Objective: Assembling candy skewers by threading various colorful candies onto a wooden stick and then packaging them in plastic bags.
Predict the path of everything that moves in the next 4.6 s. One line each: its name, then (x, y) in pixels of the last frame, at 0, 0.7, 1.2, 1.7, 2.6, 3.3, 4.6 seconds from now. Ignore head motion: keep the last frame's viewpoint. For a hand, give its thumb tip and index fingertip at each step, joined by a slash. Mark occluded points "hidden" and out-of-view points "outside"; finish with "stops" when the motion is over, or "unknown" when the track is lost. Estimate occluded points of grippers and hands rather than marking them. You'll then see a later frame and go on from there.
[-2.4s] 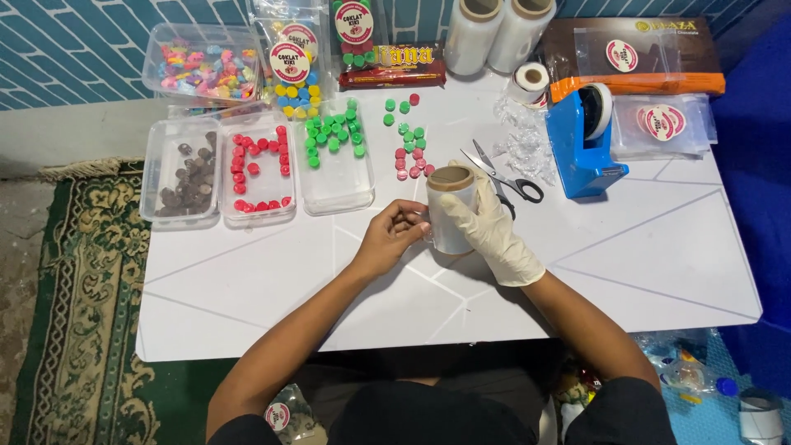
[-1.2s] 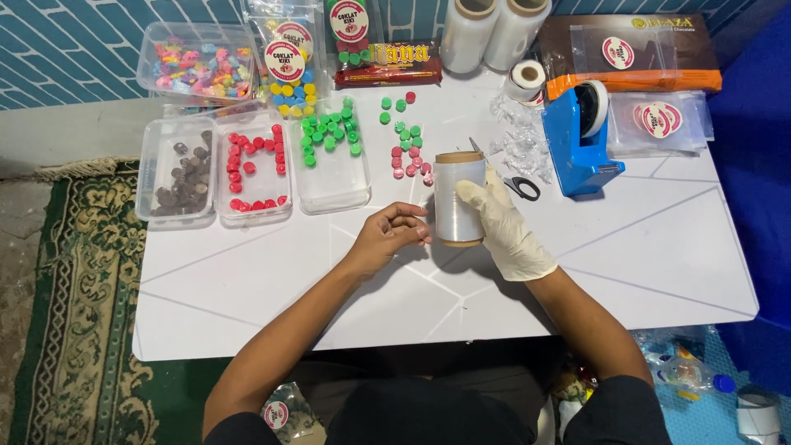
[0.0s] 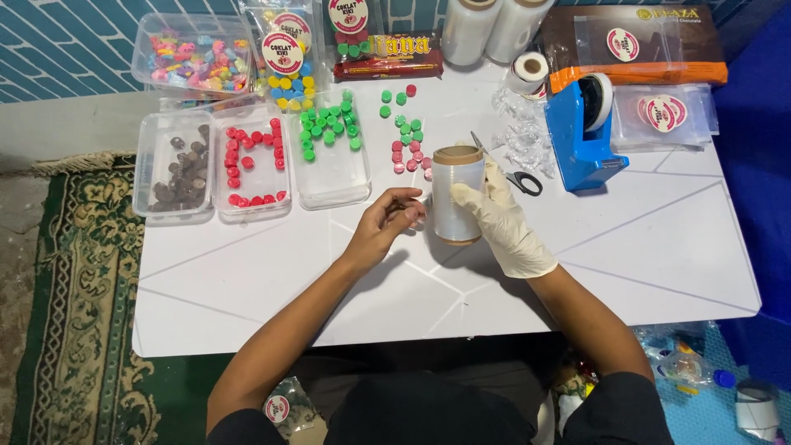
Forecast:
roll of clear plastic wrap: (457, 195) (452, 196) (445, 201) (460, 180) (470, 159) (464, 127) (464, 127)
black-handled scissors: (507, 177) (507, 177) (507, 177) (507, 177) hidden (509, 186) (504, 193)
left hand: (414, 211)/(418, 193) (398, 197)/(401, 194) (398, 192)/(409, 192) (385, 183)/(400, 188) (388, 194)/(397, 182) (381, 191)/(392, 183) (383, 187)/(394, 185)
right hand: (434, 185)/(452, 149) (433, 185)/(450, 146) (422, 201)/(447, 155) (455, 164)/(474, 128) (465, 179)/(511, 127) (506, 207)/(528, 176) (472, 216)/(516, 155)

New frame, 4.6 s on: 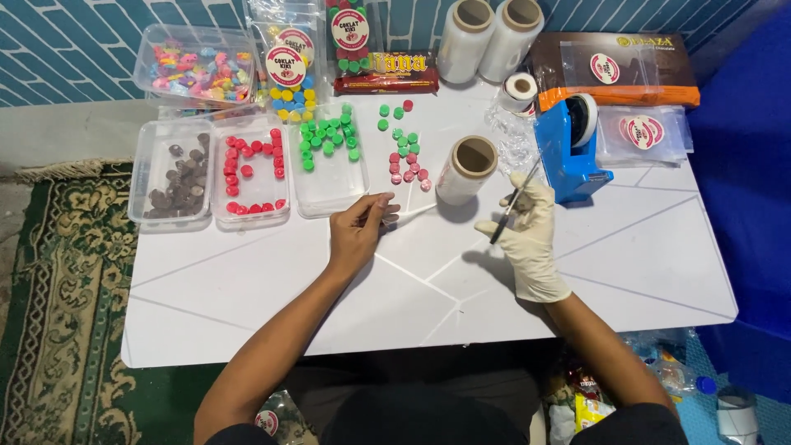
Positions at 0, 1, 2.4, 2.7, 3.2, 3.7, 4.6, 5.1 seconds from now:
black-handled scissors: (512, 204) (496, 203) (475, 220) (471, 217) (473, 220) (471, 218) (466, 222) (464, 217)
left hand: (385, 199)/(395, 197) (386, 183)/(396, 182) (378, 182)/(393, 187) stops
right hand: (470, 228)/(512, 171) (471, 231)/(486, 186) (469, 233)/(473, 239) (461, 234)/(467, 236) (464, 240)/(470, 238) (460, 237)/(466, 233) (465, 237)/(470, 241) (445, 244)/(453, 231)

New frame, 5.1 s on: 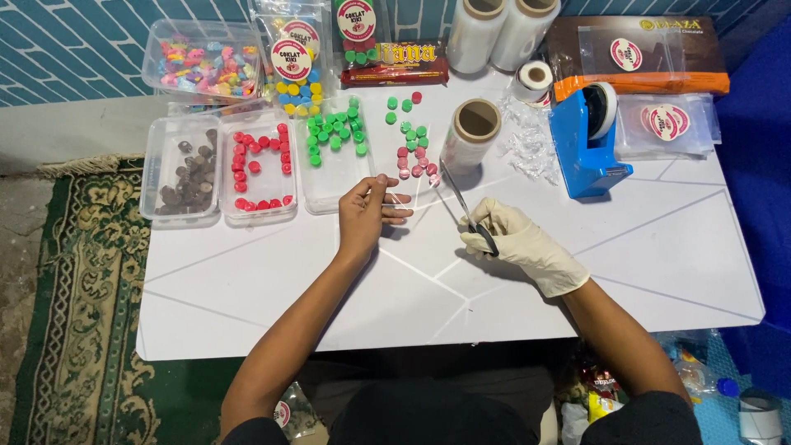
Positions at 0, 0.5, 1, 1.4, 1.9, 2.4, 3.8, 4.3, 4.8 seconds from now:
roll of clear plastic wrap: (470, 136) (470, 136) (470, 136) (470, 136) (466, 134) (488, 100) stops
black-handled scissors: (468, 215) (470, 212) (459, 195) (460, 189) (492, 117) (517, 79) (509, 184) stops
left hand: (381, 176)/(395, 185) (382, 177)/(396, 185) (383, 177)/(398, 186) (382, 176)/(396, 187) (389, 193)/(402, 204) (396, 195)/(410, 210) (386, 194)/(402, 203) (389, 198)/(404, 205) (396, 199)/(408, 198)
right hand: (453, 239)/(461, 226) (467, 224)/(468, 223) (454, 209)/(452, 203) (446, 219)/(453, 195) (442, 148)/(520, 75) (479, 107)/(548, 53) (521, 209)/(520, 194) (434, 186)/(427, 190) (440, 183)/(438, 192)

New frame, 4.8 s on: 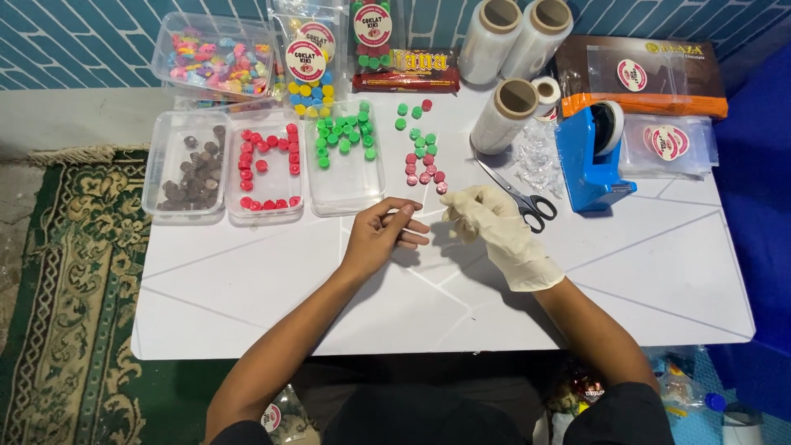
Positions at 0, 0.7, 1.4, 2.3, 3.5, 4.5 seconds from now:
piece of clear plastic film: (433, 225) (440, 210) (440, 231) (439, 227) (440, 229) (432, 220)
round red candy: (261, 166) (261, 166) (261, 166) (323, 154) (446, 223) (442, 220)
left hand: (409, 207)/(420, 206) (423, 198)/(433, 199) (391, 205)/(397, 202) (325, 166)/(324, 145) (448, 232)/(449, 210) (427, 210)/(420, 188)
right hand: (453, 193)/(450, 202) (457, 206)/(447, 191) (458, 199)/(444, 199) (457, 195)/(447, 198) (451, 203)/(440, 205) (437, 221)/(439, 189)

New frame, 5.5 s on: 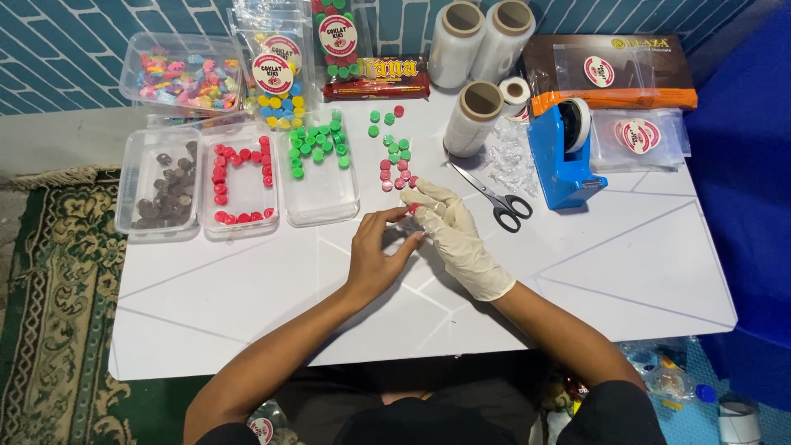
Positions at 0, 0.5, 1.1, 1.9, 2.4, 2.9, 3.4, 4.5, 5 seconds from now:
round red candy: (413, 209) (410, 217) (410, 209) (404, 214) (404, 219) (410, 209) (409, 212) (400, 215) (397, 206)
left hand: (422, 236)/(406, 211) (402, 222)/(403, 219) (418, 231)/(394, 202) (404, 223)/(400, 212) (401, 238)/(408, 233) (409, 231)/(402, 220) (411, 227)/(403, 218) (390, 219)/(394, 216) (389, 212)/(394, 200)
right hand: (413, 208)/(419, 181) (407, 220)/(413, 185) (411, 206)/(418, 186) (405, 218)/(410, 194) (412, 219)/(407, 196) (409, 210)/(415, 194) (407, 214)/(410, 196) (407, 219)/(410, 205) (414, 227)/(408, 211)

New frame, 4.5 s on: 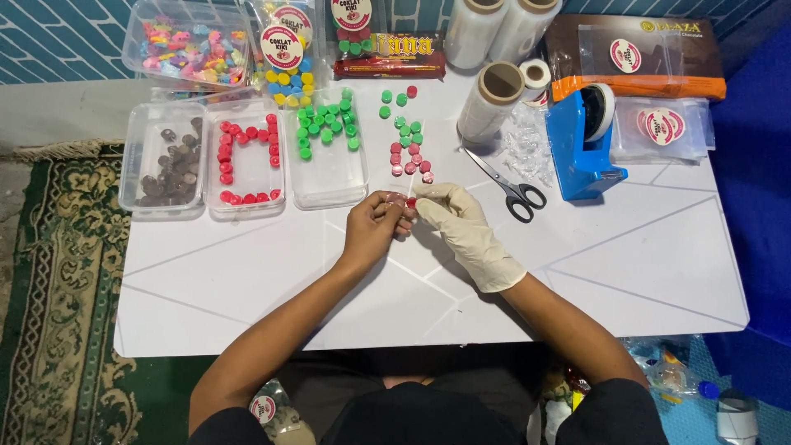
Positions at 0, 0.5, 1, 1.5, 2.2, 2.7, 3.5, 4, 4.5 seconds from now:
piece of clear plastic film: (405, 203) (406, 201) (415, 204) (417, 207) (413, 218) (414, 216) (409, 225) (419, 223) (419, 224)
round red candy: (410, 201) (408, 192) (427, 203) (425, 203) (419, 215) (416, 216) hidden hidden hidden
left hand: (400, 205)/(404, 202) (400, 198)/(405, 185) (414, 213)/(413, 190) (417, 217)/(409, 214) (405, 218)/(413, 212) (406, 216)/(410, 220) (411, 227)/(407, 236) (416, 220)/(413, 236) (413, 223)/(413, 240)
right hand: (418, 205)/(421, 192) (426, 215)/(419, 198) (422, 208)/(424, 187) (424, 211)/(427, 189) (421, 219)/(416, 203) (426, 215)/(419, 207) (420, 231)/(412, 213) (421, 215)/(419, 213) (425, 215)/(421, 219)

